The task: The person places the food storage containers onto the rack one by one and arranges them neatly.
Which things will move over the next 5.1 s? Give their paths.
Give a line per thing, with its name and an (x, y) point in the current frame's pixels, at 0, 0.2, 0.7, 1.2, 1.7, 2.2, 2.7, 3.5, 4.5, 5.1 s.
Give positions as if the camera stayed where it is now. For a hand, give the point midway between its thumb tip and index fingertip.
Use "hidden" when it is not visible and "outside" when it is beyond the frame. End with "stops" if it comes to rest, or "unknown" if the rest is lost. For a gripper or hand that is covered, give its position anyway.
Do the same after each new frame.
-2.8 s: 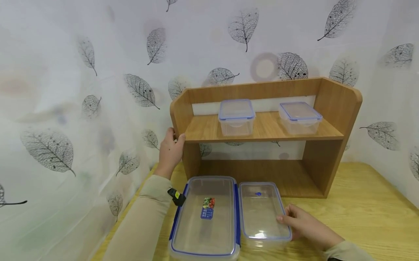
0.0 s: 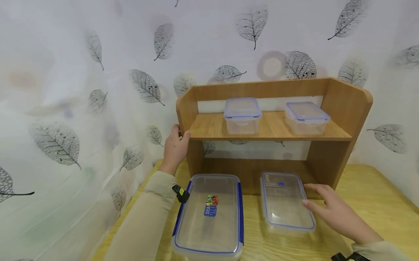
medium clear container with thin blue seal: (287, 204) (287, 203) (284, 202) (284, 202) (290, 198) (294, 197) (295, 196) (297, 191) (299, 187) (300, 185)
right hand: (303, 194) (294, 198) (277, 229) (275, 233) (281, 230) (286, 226) (289, 223) (291, 217) (294, 212) (296, 217)

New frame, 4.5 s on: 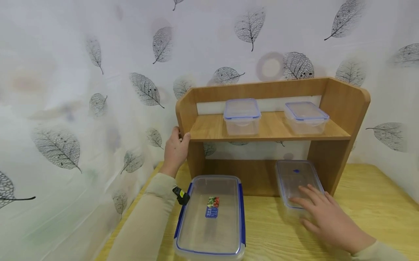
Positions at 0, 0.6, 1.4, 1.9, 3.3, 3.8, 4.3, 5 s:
medium clear container with thin blue seal: (299, 187) (300, 185) (301, 184) (301, 184) (301, 178) (301, 176) (301, 174) (300, 170)
right hand: (295, 211) (297, 217) (300, 220) (299, 219) (301, 211) (299, 210) (298, 206) (297, 203)

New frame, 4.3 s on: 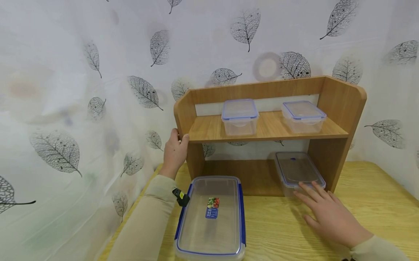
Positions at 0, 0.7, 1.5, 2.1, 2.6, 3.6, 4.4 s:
right hand: (298, 205) (296, 202) (296, 200) (295, 196) (289, 199) (260, 200) (247, 198)

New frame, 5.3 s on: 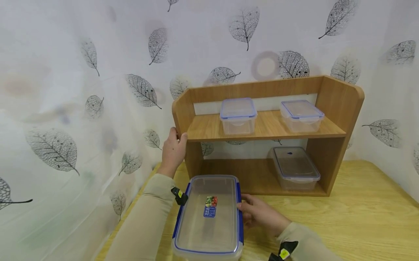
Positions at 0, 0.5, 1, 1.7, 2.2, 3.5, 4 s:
large clear container with blue clips and label: (209, 215) (210, 215) (214, 207) (219, 202) (220, 202) (221, 195) (222, 190)
right hand: (237, 200) (237, 198) (240, 192) (246, 187) (234, 201) (222, 242) (223, 231)

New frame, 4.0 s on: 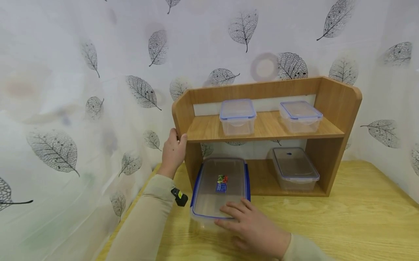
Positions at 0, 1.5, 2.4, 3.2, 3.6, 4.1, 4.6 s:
large clear container with blue clips and label: (222, 191) (223, 175) (225, 172) stops
right hand: (223, 232) (225, 208) (228, 200) (233, 202) (234, 204) (234, 200) (235, 199)

